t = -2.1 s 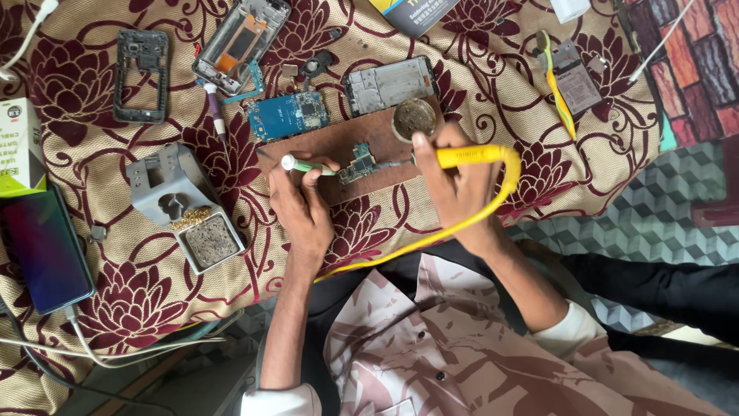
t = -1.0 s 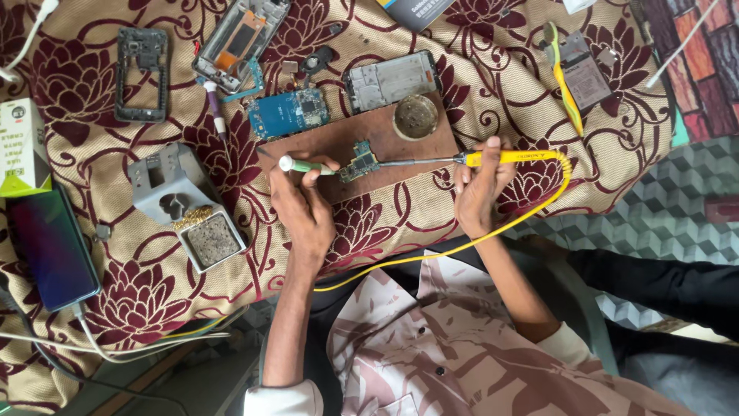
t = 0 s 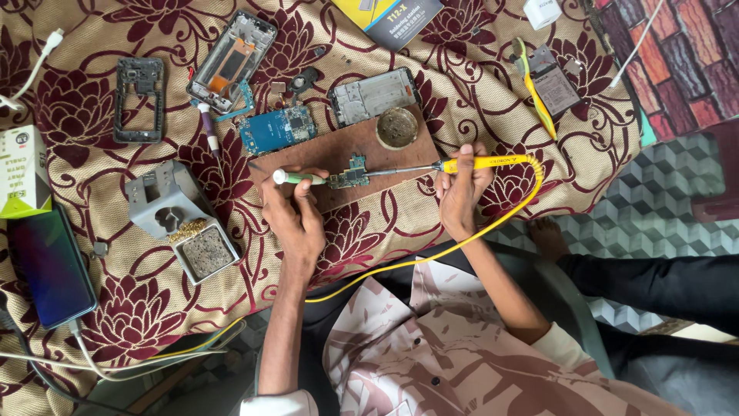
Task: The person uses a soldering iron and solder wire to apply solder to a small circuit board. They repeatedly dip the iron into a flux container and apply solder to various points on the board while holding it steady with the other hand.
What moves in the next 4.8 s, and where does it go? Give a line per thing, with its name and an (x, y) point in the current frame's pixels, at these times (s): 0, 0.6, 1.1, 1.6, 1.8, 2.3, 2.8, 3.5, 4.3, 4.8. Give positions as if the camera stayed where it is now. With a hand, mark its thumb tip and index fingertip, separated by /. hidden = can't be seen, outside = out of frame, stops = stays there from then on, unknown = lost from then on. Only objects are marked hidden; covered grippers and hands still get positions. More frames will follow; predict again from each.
yellow soldering iron: (464, 164) (459, 161) (458, 163) (449, 157) (436, 135) (428, 135) (424, 125) (428, 130) (465, 164) (457, 167)
right hand: (467, 148)/(456, 162) (462, 147)/(449, 156) (460, 149)/(447, 159) (442, 138)/(446, 154) (425, 124)/(439, 139) (393, 125)/(416, 145) (391, 118)/(408, 136) (403, 126)/(415, 141) (468, 149)/(456, 161) (459, 153)/(450, 163)

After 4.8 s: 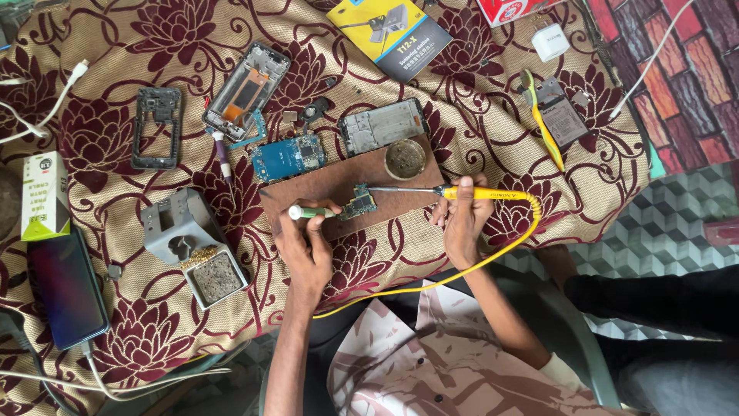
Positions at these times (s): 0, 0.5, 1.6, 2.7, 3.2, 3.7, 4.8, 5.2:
yellow soldering iron: (464, 193) (456, 195) (431, 152) (411, 179) (410, 180) (410, 182) (419, 191) (421, 197)
green and white screwdriver: (311, 213) (311, 212) (283, 205) (283, 205) (283, 205) (283, 205) (308, 185) (302, 193)
left hand: (313, 210)/(312, 208) (314, 209)/(312, 207) (251, 229)/(261, 207) (74, 254)/(50, 287) unknown
right hand: (467, 180)/(457, 188) (454, 182)/(455, 196) (400, 152)/(420, 169) (383, 164)/(405, 177) (382, 164)/(405, 177) (384, 166)/(406, 179) (394, 174)/(413, 193) (398, 176)/(417, 197)

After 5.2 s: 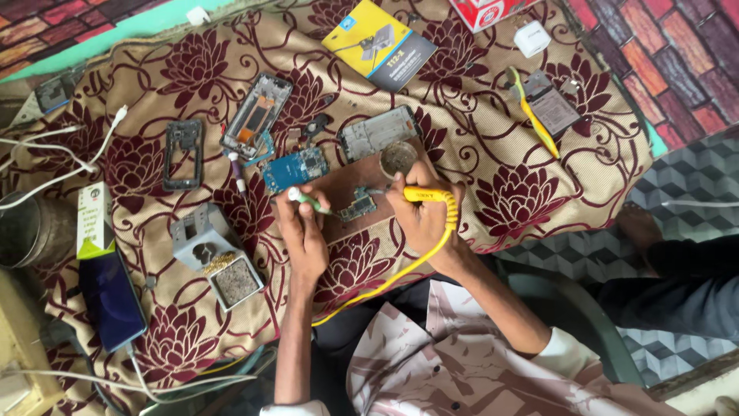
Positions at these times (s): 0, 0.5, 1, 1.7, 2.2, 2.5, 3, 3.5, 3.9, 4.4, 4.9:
yellow soldering iron: (417, 194) (476, 192) (486, 177) (470, 175) (469, 175) (470, 174) (475, 186) stops
green and white screwdriver: (309, 201) (315, 206) (323, 210) (320, 204) stops
left hand: (304, 200)/(309, 189) (311, 211)/(313, 194) (317, 211)/(320, 200) stops
right hand: (394, 177)/(414, 195) (475, 188)/(477, 184) (482, 162)/(485, 173) (461, 158)/(466, 172) (463, 170)/(459, 162) (469, 169)/(457, 175) (474, 174)/(465, 185) (472, 175)/(463, 187) (475, 177)/(467, 190) (476, 177)/(469, 189) (470, 178)/(468, 191)

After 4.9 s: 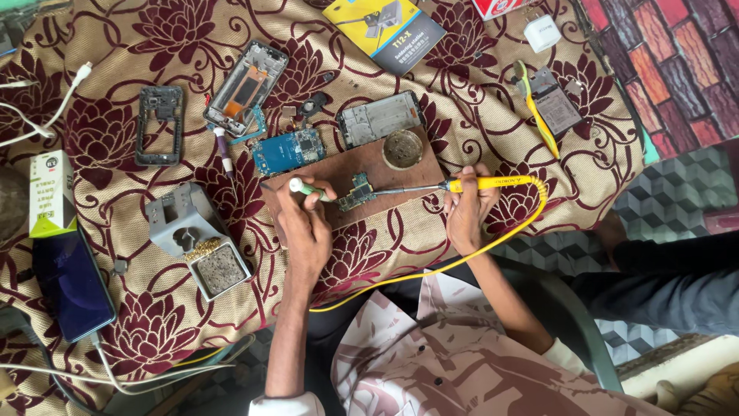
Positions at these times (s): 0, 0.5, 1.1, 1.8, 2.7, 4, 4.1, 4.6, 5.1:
yellow soldering iron: (468, 185) (466, 188) (423, 187) (437, 200) (449, 212) (477, 193) (472, 190) (467, 188) (484, 182)
left hand: (309, 193)/(309, 181) (308, 195)/(307, 180) (307, 197)/(308, 182) (309, 197)/(308, 184) (314, 195)/(283, 165) (310, 200)/(290, 162) stops
right hand: (466, 171)/(462, 184) (461, 173)/(457, 189) (394, 172)/(412, 191) (405, 194)/(421, 194) (427, 199)/(436, 201) (464, 182)/(476, 180) (461, 179)/(472, 179) (456, 173)/(464, 175) (489, 184)/(483, 172)

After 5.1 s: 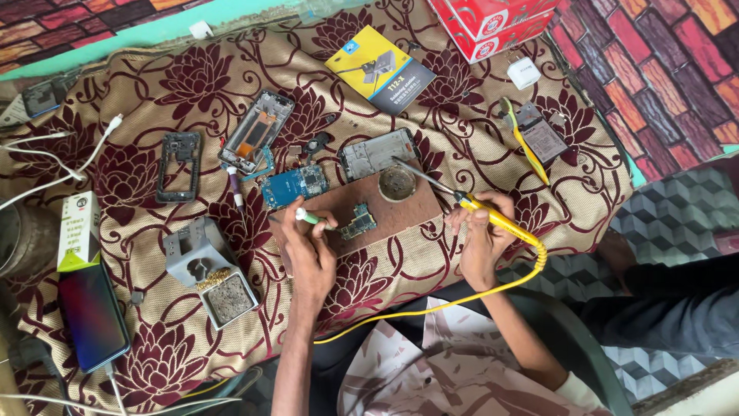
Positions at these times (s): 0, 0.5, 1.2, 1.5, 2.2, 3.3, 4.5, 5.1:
yellow soldering iron: (479, 210) (471, 214) (468, 216) (468, 216) (470, 213) (470, 211) (471, 213) (454, 210)
right hand: (483, 212)/(478, 200) (479, 199)/(468, 205) (474, 202)/(463, 211) (474, 202)/(461, 213) (473, 198)/(464, 210) (472, 194)/(467, 207) (473, 195)/(467, 210) (445, 196)/(447, 206)

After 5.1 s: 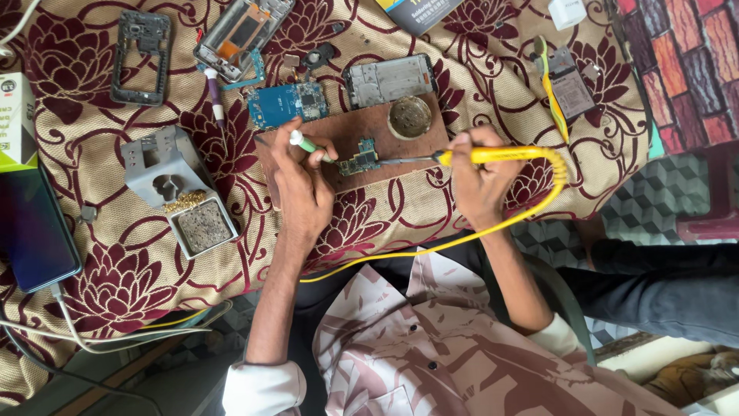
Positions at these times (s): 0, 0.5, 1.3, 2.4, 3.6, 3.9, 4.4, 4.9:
yellow soldering iron: (464, 156) (425, 133) (448, 142) (439, 201) (492, 154) (475, 179) (481, 197) (473, 188)
green and white screwdriver: (308, 146) (315, 154) (318, 157) (307, 150) (297, 148) (285, 130) (304, 133) (316, 143)
left hand: (308, 157)/(294, 117) (313, 160)/(301, 127) (315, 162)/(302, 130) (309, 162)/(295, 125) (299, 162)/(282, 123) (279, 129)/(267, 107) (298, 134)/(290, 116) (311, 143)/(306, 129)
right hand: (458, 138)/(457, 150) (389, 128)/(416, 139) (411, 133)/(432, 153) (412, 186)/(429, 184) (480, 138)/(487, 146) (473, 174)/(477, 169) (482, 193)/(475, 186) (485, 180)/(469, 177)

